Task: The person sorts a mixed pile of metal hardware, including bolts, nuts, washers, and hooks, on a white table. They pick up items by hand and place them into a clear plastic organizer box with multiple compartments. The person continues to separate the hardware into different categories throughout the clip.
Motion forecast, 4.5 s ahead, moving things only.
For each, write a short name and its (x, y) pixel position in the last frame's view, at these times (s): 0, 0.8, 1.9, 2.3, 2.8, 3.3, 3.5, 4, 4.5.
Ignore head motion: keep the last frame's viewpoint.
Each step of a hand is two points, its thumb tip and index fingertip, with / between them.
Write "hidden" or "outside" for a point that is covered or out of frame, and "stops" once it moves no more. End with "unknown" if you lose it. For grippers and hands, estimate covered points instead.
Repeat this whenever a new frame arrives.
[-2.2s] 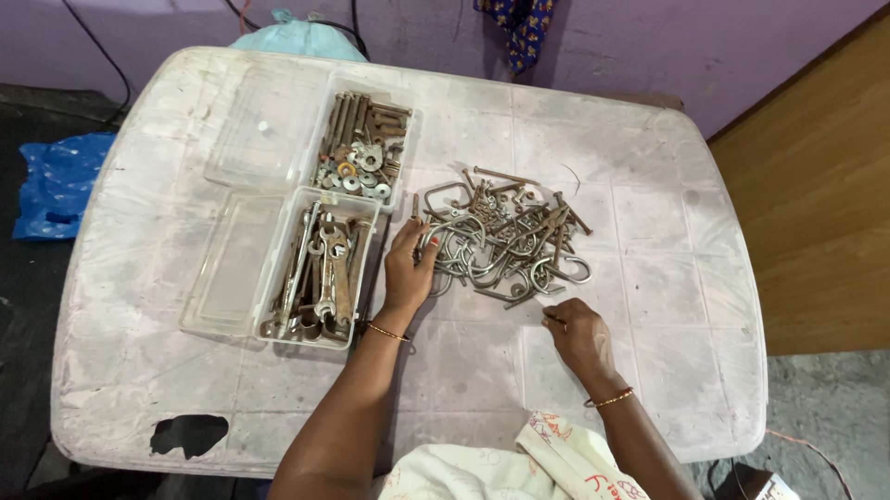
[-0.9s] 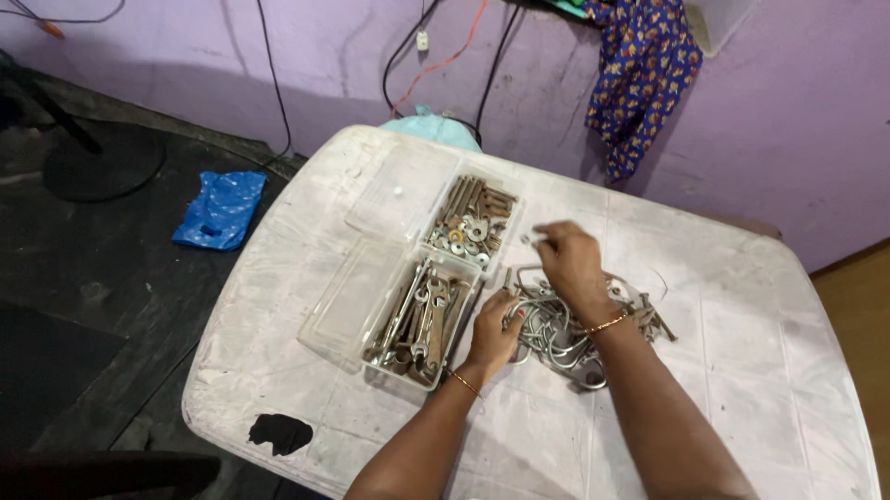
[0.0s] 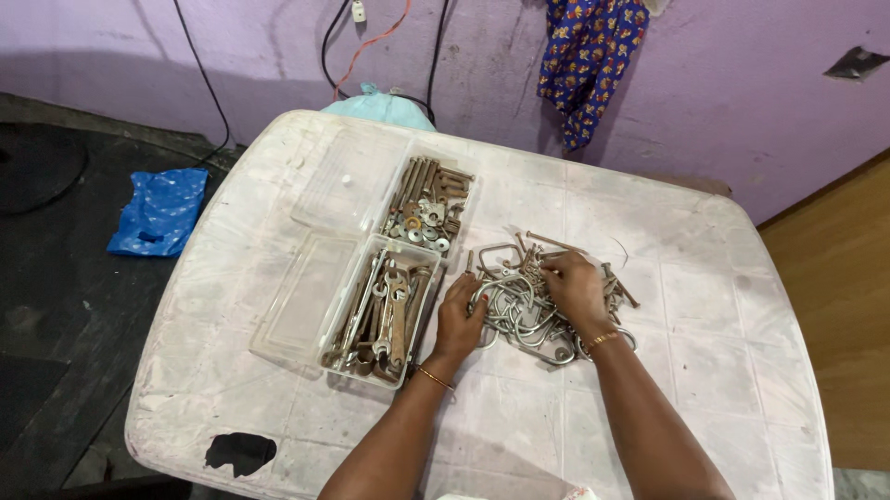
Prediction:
right hand: (544, 274)/(545, 267) (507, 265)/(521, 262) (515, 270)/(509, 265) (514, 273)/(511, 268) (482, 215)/(489, 193) (531, 270)/(523, 268) (540, 287)/(522, 281) (528, 290)/(526, 285) (515, 282)/(517, 280)

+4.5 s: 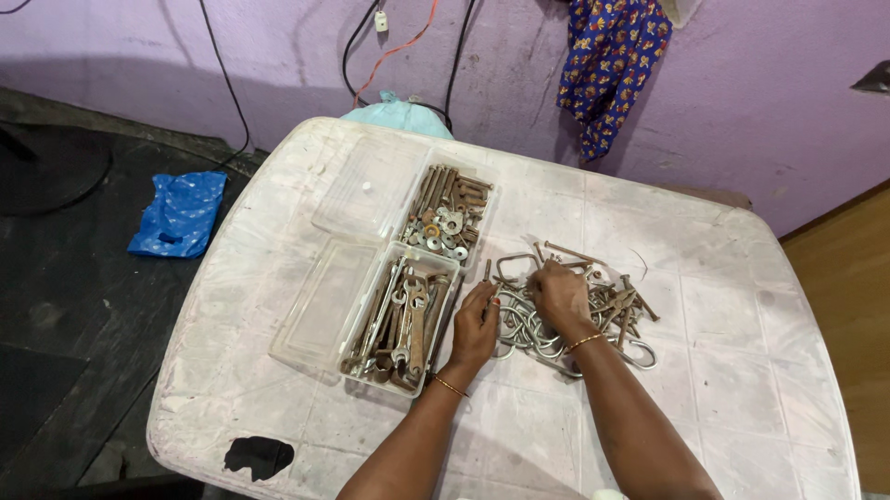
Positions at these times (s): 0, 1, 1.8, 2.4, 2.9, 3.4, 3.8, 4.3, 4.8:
left hand: (494, 300)/(495, 287) (492, 301)/(490, 282) (477, 296)/(469, 271) stops
right hand: (531, 291)/(533, 289) (514, 235)/(518, 220) (507, 289)/(499, 281) (496, 272)/(500, 267) (499, 283)/(496, 280) (485, 296)/(493, 290) (496, 228)/(506, 214) (502, 287)/(498, 285) (495, 271)/(499, 265)

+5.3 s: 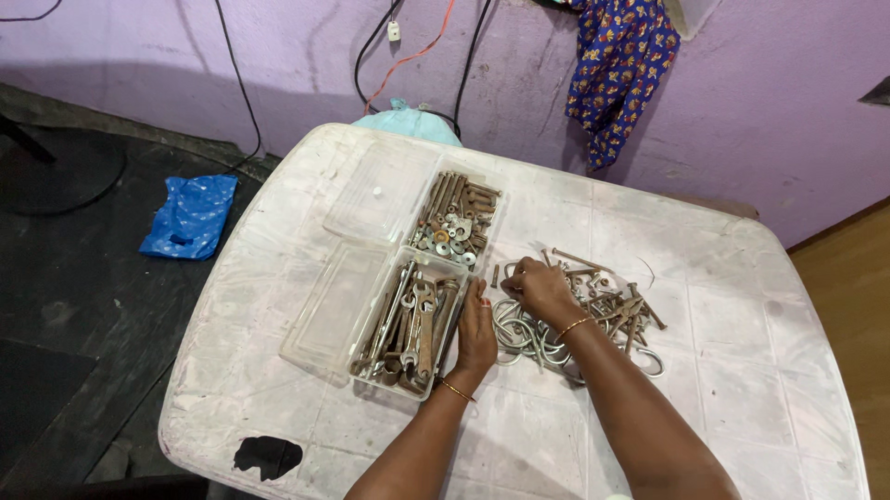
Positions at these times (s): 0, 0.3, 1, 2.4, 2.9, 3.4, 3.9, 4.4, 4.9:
cluster of curled steel hooks: hidden hidden (553, 346) (553, 346) (553, 346) (553, 346) (545, 344) (573, 366) (603, 376)
left hand: (484, 302)/(477, 278) (484, 302)/(475, 277) (485, 301)/(476, 277) (486, 300)/(477, 277) (484, 301)/(477, 277) (482, 302)/(475, 279) (490, 303)/(488, 285) (511, 325)/(512, 320) (510, 334)/(519, 334)
right hand: (509, 295)/(506, 287) (539, 298)/(533, 282) (529, 286)/(530, 288) (516, 294)/(525, 290) (512, 268)/(517, 269) (521, 326)/(529, 291) (536, 339)/(538, 322) (577, 363)/(576, 352) (612, 374)/(620, 356)

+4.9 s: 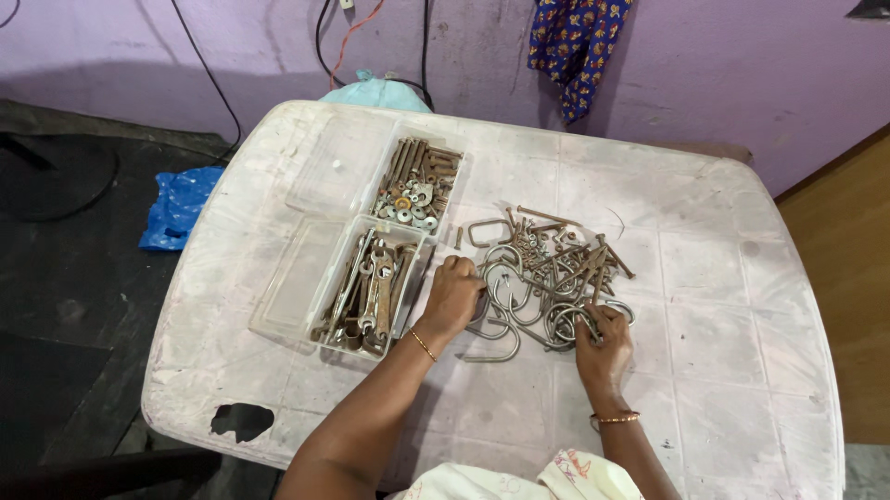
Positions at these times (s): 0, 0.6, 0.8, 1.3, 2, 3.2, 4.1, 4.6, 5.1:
left hand: (476, 289)/(485, 288) (441, 206)/(443, 188) (499, 233)/(494, 228) (508, 301)/(510, 304) (519, 297)/(514, 298) (524, 292)/(533, 290) (488, 253)/(488, 252) (533, 290)/(529, 295) (532, 301)/(537, 296)
right hand: (580, 321)/(587, 302) (609, 316)/(609, 307) (608, 314)/(609, 305) (608, 313)/(608, 305) (607, 313)/(609, 305) (603, 314)/(605, 305) (601, 314)/(604, 306) (596, 296)/(598, 290) (551, 284)/(550, 274)

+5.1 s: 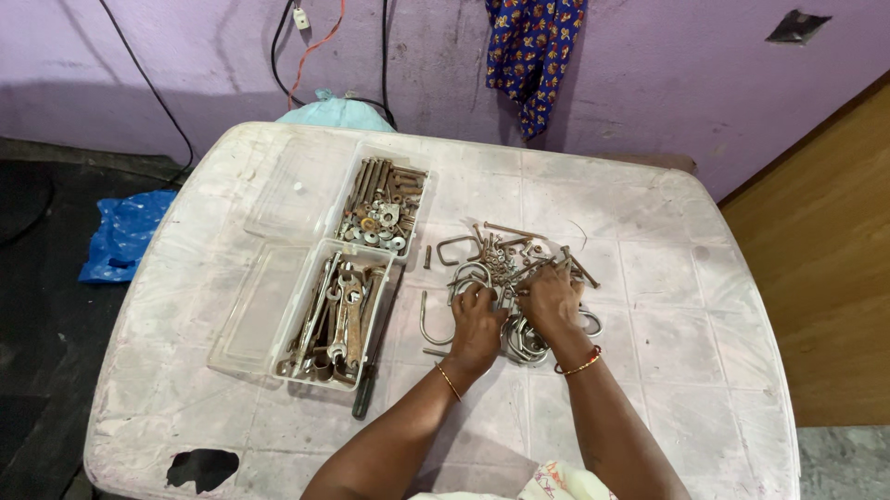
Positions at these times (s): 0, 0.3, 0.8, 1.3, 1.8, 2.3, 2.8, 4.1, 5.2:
left hand: (503, 320)/(507, 315) (495, 322)/(508, 313) (494, 325)/(506, 319) (494, 308)/(497, 306) (503, 293)/(501, 299) (462, 256)/(457, 251) (461, 317)/(457, 291) (497, 289)/(501, 288) (473, 288)/(478, 281)
right hand: (521, 302)/(519, 292) (541, 308)/(541, 298) (514, 286)/(519, 283) (529, 307)/(532, 302) (529, 307)/(532, 304) (532, 309)/(535, 306) (528, 288)/(529, 288) (540, 278)/(543, 270) (538, 278)/(540, 272)

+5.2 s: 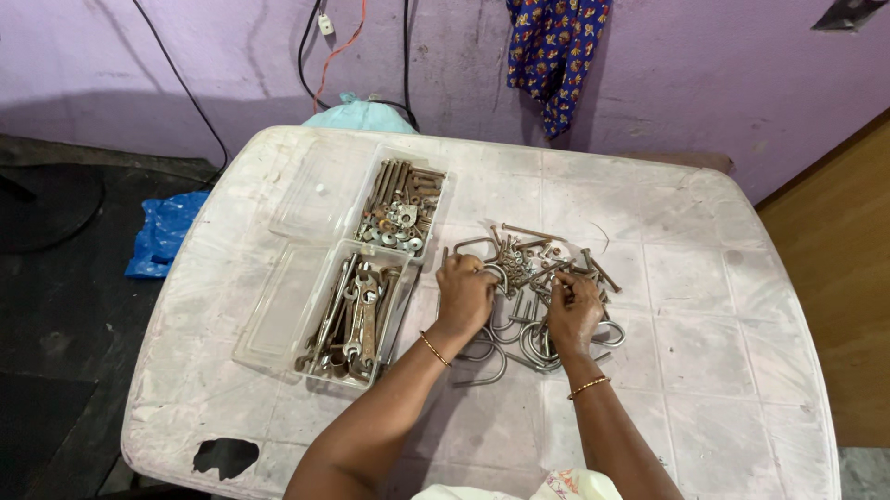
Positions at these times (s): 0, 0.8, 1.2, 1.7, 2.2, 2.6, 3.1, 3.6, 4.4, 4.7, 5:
left hand: (489, 290)/(495, 284) (511, 296)/(508, 296) (503, 282)/(496, 272) (468, 254)/(458, 246) (467, 286)/(468, 276) (459, 287)/(460, 271) (463, 289)/(465, 272) (468, 292)/(467, 273) (486, 290)/(484, 278) (506, 285)/(508, 284) (514, 288)/(512, 290)
right hand: (557, 282)/(558, 276) (555, 284)/(556, 277) (555, 280)/(557, 275) (550, 279)/(551, 274) (502, 267)/(501, 263) (508, 274)/(507, 268) (513, 280)/(521, 273) (490, 226)/(500, 225) (562, 265)/(565, 256) stops

